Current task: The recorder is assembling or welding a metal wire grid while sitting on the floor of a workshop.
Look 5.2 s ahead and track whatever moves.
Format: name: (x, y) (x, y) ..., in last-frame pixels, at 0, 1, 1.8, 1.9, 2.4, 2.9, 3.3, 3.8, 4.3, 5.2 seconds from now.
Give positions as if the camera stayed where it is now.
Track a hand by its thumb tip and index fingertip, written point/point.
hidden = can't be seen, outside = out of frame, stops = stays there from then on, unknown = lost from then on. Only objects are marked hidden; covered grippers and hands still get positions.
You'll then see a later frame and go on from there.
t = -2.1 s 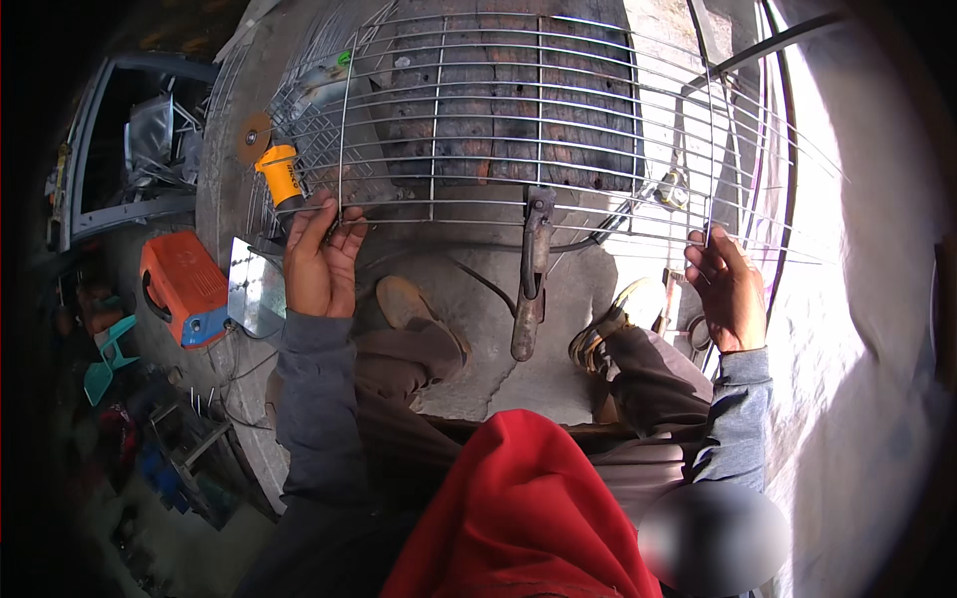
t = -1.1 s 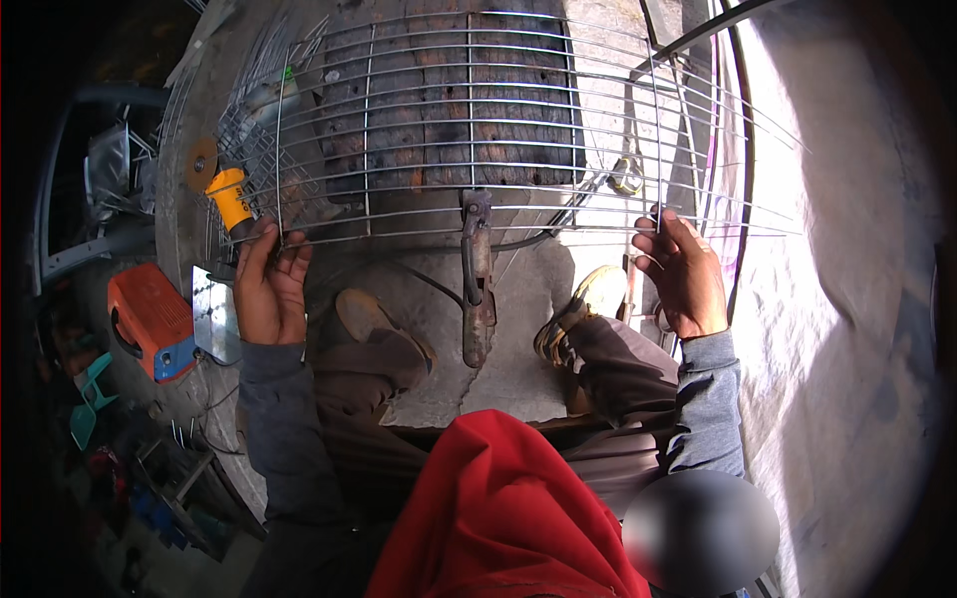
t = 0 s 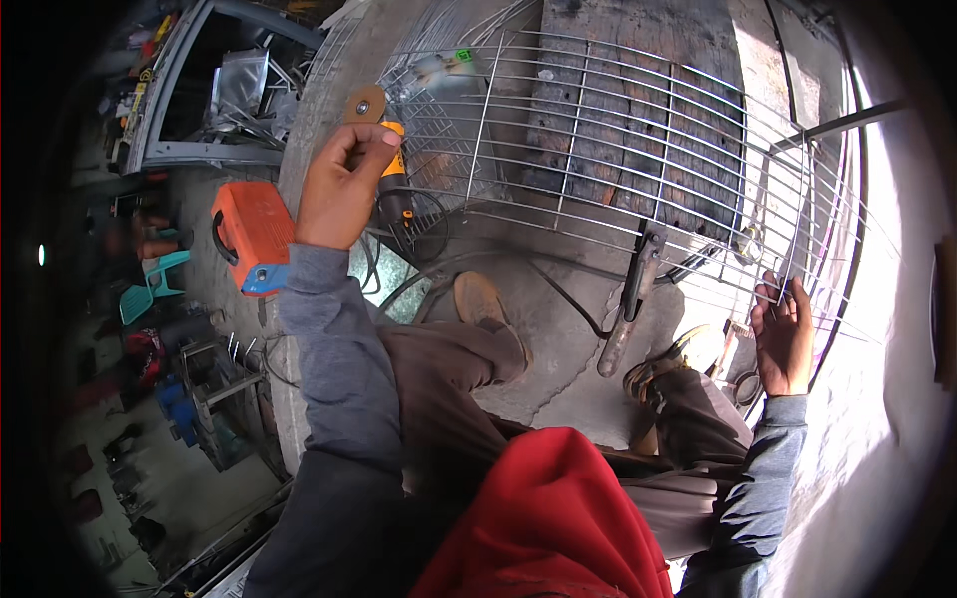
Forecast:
metal wire grid: (636, 149) (649, 144) (659, 154) stops
left hand: (389, 143)/(382, 143) (436, 169)/(433, 177) (431, 169)/(429, 181) (432, 170)/(430, 182) (432, 169)/(431, 182) (434, 169)/(432, 181) (434, 168)/(431, 181) (433, 166)/(433, 180) (428, 165)/(425, 182) (429, 165)/(423, 182)

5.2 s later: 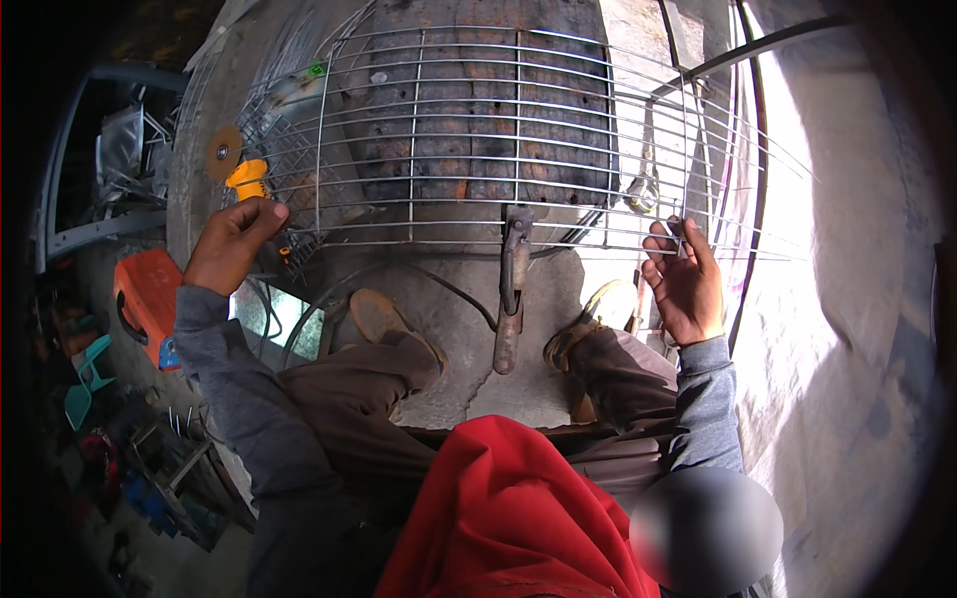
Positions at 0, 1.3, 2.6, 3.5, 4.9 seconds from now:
metal wire grid: (511, 135) (500, 113) (514, 130) (511, 131) (507, 125)
black welding electrode holder: hidden hidden (651, 514) (620, 411) (641, 407)
left hand: (281, 206)/(283, 223) (207, 153)/(212, 155) (191, 162)/(199, 157) (201, 162)/(208, 164) (185, 172)/(192, 170)
right hand: (695, 228)/(674, 225) (601, 234)/(594, 228) (587, 509)/(610, 492) (591, 439)/(606, 428) (610, 448)/(620, 431)

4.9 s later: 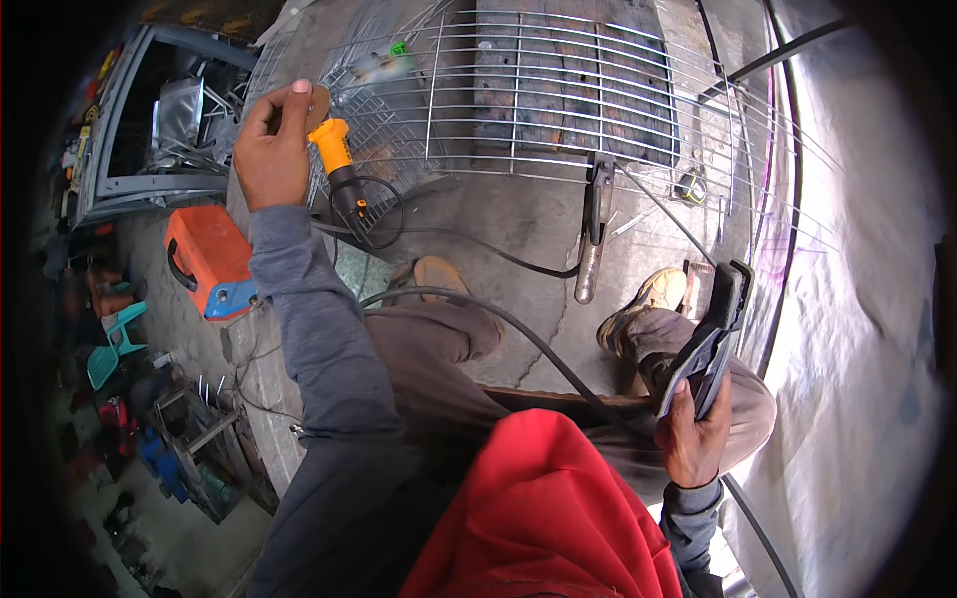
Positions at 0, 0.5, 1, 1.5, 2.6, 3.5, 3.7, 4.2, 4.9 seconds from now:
black welding electrode holder: (709, 341) (714, 336) (710, 338) (712, 335) (712, 335) (715, 328) (714, 331) (728, 323) (743, 332)
left hand: (305, 84)/(302, 92) (305, 86)/(304, 93) (302, 86)/(302, 95) (302, 85)/(302, 95) (303, 85)/(304, 94) (586, 279)/(581, 295) stops
right hand: (683, 380)/(689, 369) (686, 379)/(691, 375) (683, 380)/(690, 373) (685, 377)/(691, 374) (685, 380)/(692, 375) (690, 379)/(699, 374) (690, 380)/(699, 376) (700, 378)/(709, 373) (708, 380)/(718, 370)

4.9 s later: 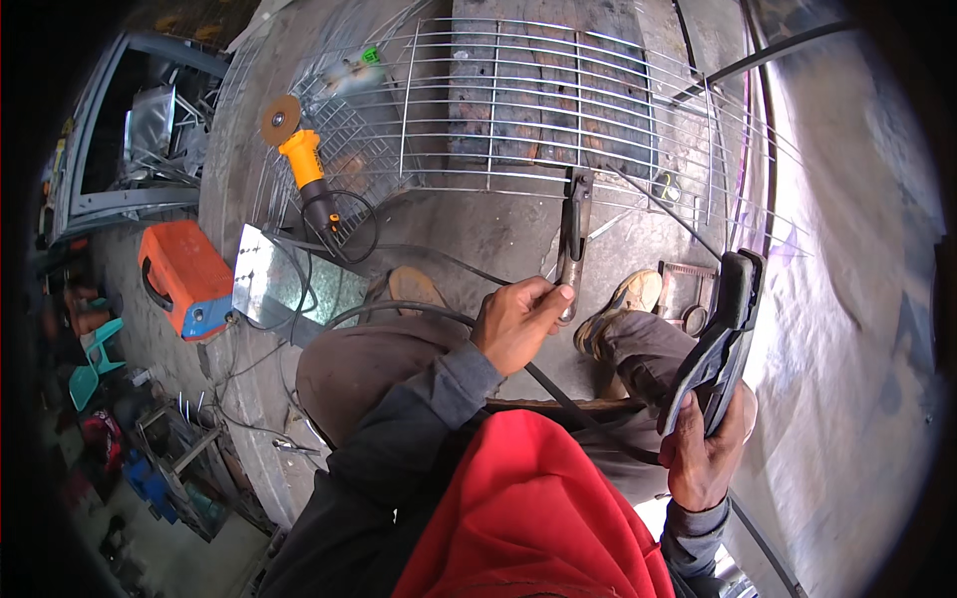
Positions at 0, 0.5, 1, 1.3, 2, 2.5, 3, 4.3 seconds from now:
black welding electrode holder: (721, 344) (694, 338) (688, 343) (708, 349) (702, 370) (566, 378) (566, 379) (547, 393)
left hand: (571, 293)/(561, 313) (568, 292)/(560, 312) (566, 293)/(559, 311) (568, 293)/(563, 309) (533, 280)/(526, 284) (289, 178)/(300, 187) (317, 180)/(307, 172) (332, 181)/(325, 174)
right hand: (688, 392)/(697, 380) (667, 386)/(675, 386) (661, 391)/(671, 387) (670, 395)/(679, 383) (650, 408)/(672, 379) (540, 414)/(555, 378) (533, 412)/(555, 372) (540, 417)/(559, 376)

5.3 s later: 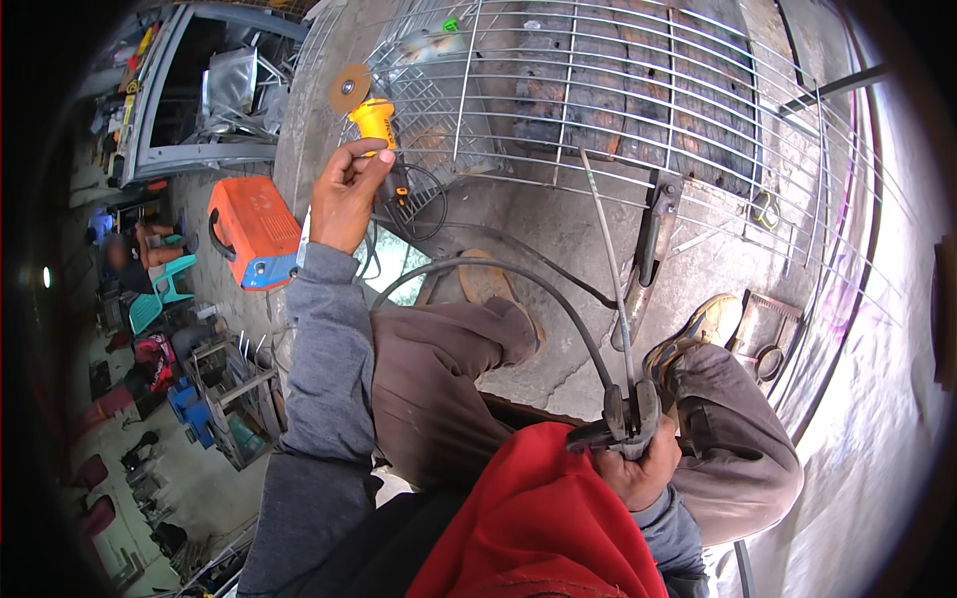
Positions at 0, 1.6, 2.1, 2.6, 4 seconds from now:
black welding electrode holder: (625, 420) (607, 408) (609, 407) (618, 418) (597, 417)
left hand: (388, 157)/(383, 149) (388, 156)/(384, 150) (389, 156)/(385, 149) (389, 156)/(385, 147) (369, 148)/(377, 158)

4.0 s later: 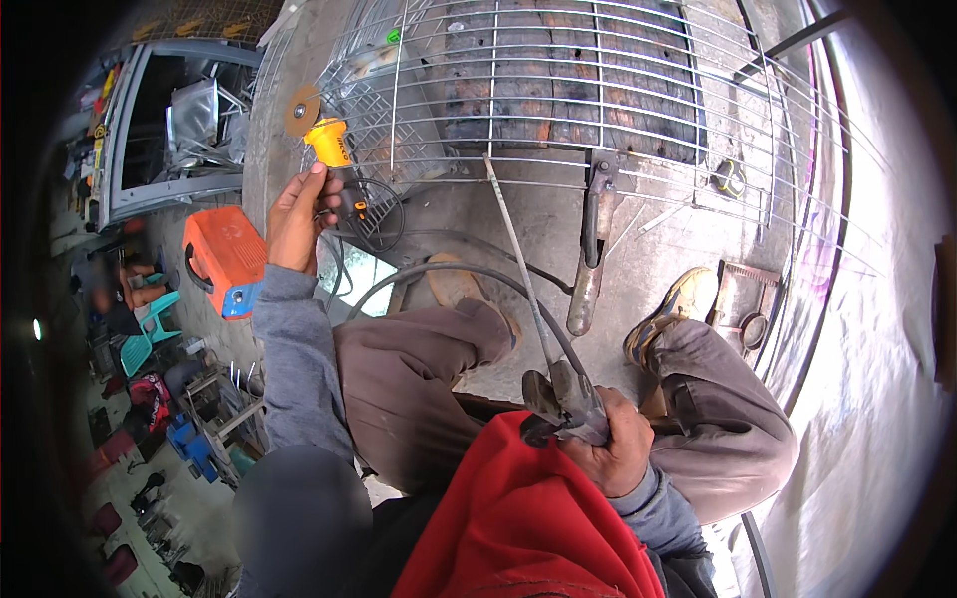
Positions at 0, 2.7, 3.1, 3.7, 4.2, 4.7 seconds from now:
black welding electrode holder: (567, 405) (522, 347) (524, 347) (530, 346) (544, 348) (640, 309)
right hand: (561, 429)/(587, 397) (524, 395)/(535, 355) (523, 395)/(534, 354) (524, 394)/(536, 355) (531, 396)/(542, 356) (597, 327)/(612, 300)

